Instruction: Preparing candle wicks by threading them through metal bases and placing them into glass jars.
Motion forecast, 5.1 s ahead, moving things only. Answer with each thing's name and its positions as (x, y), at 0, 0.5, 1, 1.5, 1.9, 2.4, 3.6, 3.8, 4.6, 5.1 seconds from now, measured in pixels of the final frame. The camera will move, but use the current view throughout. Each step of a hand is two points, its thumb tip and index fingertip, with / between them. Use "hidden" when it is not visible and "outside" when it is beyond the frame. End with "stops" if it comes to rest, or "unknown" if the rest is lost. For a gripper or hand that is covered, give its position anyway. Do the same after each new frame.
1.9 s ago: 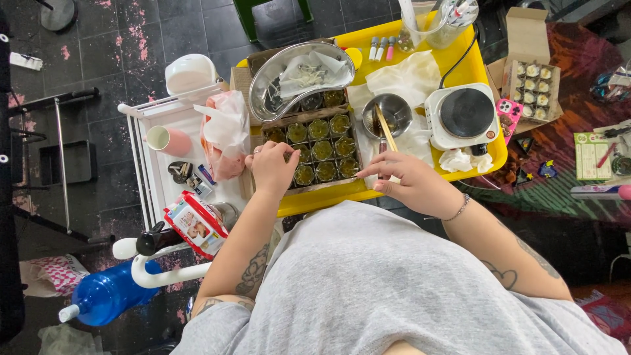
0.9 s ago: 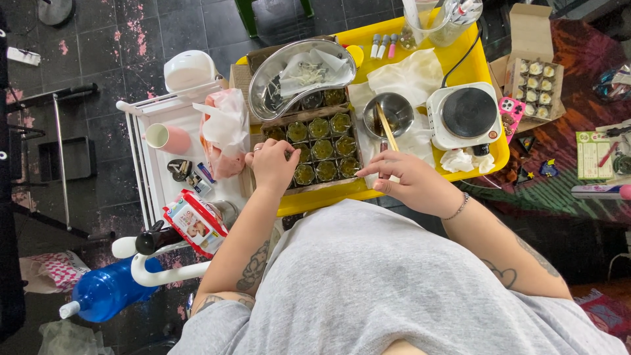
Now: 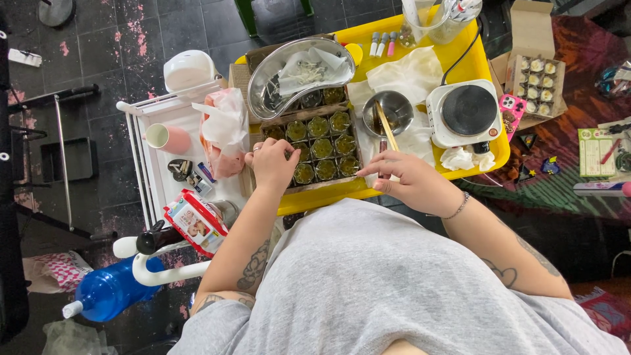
left hand: (298, 152)/(290, 155) (297, 152)/(289, 154) (296, 151)/(289, 153) (300, 151)/(291, 148) (298, 149)/(293, 149) (297, 146)/(293, 148) (292, 173)/(289, 172) (283, 182)/(281, 181) (278, 182)/(278, 181) (278, 183)/(278, 182)
right hand: (372, 185)/(361, 176) (374, 185)/(361, 176) (373, 185)/(362, 176) (373, 183)/(361, 176) (371, 182)/(359, 175) (371, 182)/(360, 174) (338, 83)/(342, 79) (334, 78)/(331, 76) (334, 85)/(333, 84) (329, 87)/(331, 83)

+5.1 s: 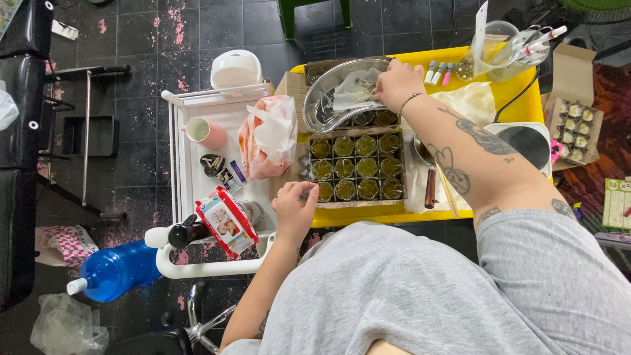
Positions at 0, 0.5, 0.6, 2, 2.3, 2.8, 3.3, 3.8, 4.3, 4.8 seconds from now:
white candle wick with metal base: hidden hidden (371, 91) (382, 175) (382, 186) (386, 179) (388, 178) (395, 175) (391, 171) (392, 177)
left hand: (317, 190)/(316, 189) (318, 191)/(317, 189) (319, 191)/(318, 189) (367, 170)/(367, 168) (374, 175)/(376, 175) (382, 174)/(375, 174) (381, 175)/(375, 176) (389, 178)/(384, 180) (379, 169)/(384, 172) (377, 174)/(381, 173)
right hand: (375, 101)/(378, 97) (379, 96)/(378, 95) (377, 91)/(380, 89) (406, 190)/(395, 178) (399, 193)/(391, 184) (387, 204)/(394, 175) (398, 183)/(397, 180) (406, 168)/(398, 166) (404, 176)/(396, 164) (396, 184)/(393, 167)

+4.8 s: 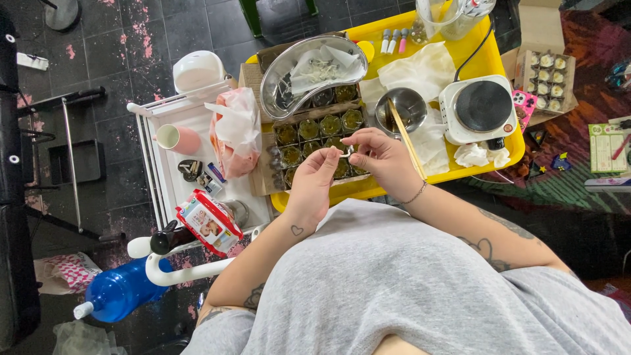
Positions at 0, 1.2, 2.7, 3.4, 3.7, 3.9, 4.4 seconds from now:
white candle wick with metal base: (346, 154) (342, 155) (286, 170) (293, 171) stops
left hand: (331, 153)/(337, 152) (330, 154)/(327, 158) (300, 163)/(296, 167) (307, 165)/(303, 166) stops
right hand: (350, 160)/(345, 144) (348, 160)/(345, 152) (368, 151)/(362, 150) (372, 151)/(364, 153) (373, 151)/(366, 153) stops

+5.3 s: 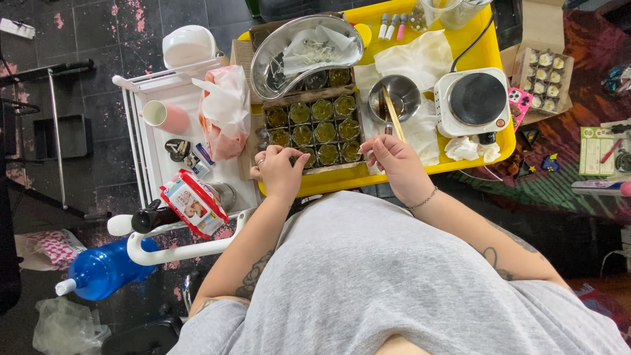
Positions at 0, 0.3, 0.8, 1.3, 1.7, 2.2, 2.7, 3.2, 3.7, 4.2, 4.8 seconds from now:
white candle wick with metal base: (293, 159) (293, 159) (293, 158) (292, 158) (290, 162) (289, 168) (287, 174) stops
left hand: (308, 157)/(301, 159) (307, 157)/(301, 159) (308, 156)/(301, 157) (305, 154)/(300, 155) (299, 145)/(296, 152) (264, 148)/(279, 151) (250, 169)/(269, 171) (253, 161)/(269, 164) (255, 161)/(269, 163) (259, 163)/(270, 165) (270, 159)/(278, 162)
right hand: (377, 143)/(365, 150) (378, 144)/(366, 150) (378, 145)/(366, 152) (377, 145)/(366, 152) (377, 143)/(365, 152) (373, 118)/(366, 123) (336, 64)/(336, 58) (344, 59)/(339, 61) (347, 54)/(344, 60) (346, 55)/(345, 61) (339, 59)/(345, 62)

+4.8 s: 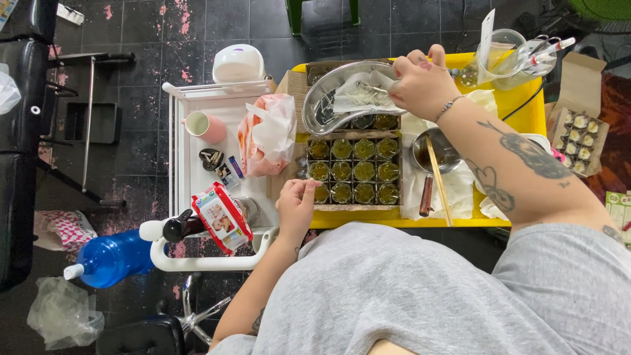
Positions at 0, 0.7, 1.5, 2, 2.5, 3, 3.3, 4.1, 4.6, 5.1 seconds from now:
white candle wick with metal base: (380, 90) (382, 195) (369, 194) (368, 197) (322, 175) (321, 152) (321, 151) hidden hidden hidden
left hand: (312, 181)/(317, 184) (373, 190)/(375, 188) (370, 199)/(367, 191) (365, 200)/(362, 194) (318, 172)/(316, 171) (321, 151)/(318, 150) stops
right hand: (394, 96)/(400, 100) (399, 208)/(396, 201) (380, 202)/(374, 198) (375, 213)/(369, 196) (398, 198)/(391, 186) (404, 208)/(396, 196) (406, 210)/(399, 198) (403, 215)/(396, 202) stops

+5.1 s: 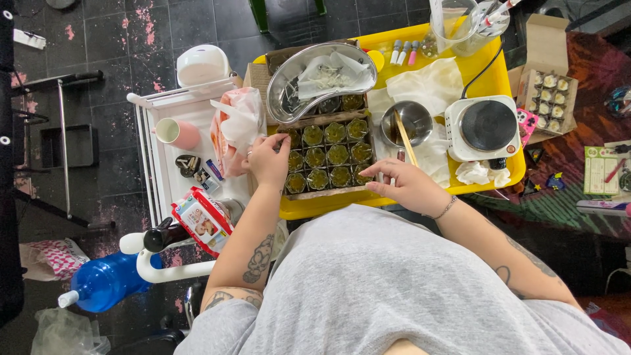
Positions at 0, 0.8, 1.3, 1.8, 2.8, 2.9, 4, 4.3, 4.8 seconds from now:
left hand: (289, 139)/(286, 138) (290, 140)/(287, 138) (285, 136)/(283, 137) (269, 160)/(271, 158) (268, 178)/(271, 176) stops
right hand: (371, 187)/(363, 176) (370, 187)/(362, 177) (369, 186)/(361, 175) (343, 125)/(341, 120) (346, 69)/(340, 74) (346, 68)/(338, 73) (342, 73)/(344, 71) stops

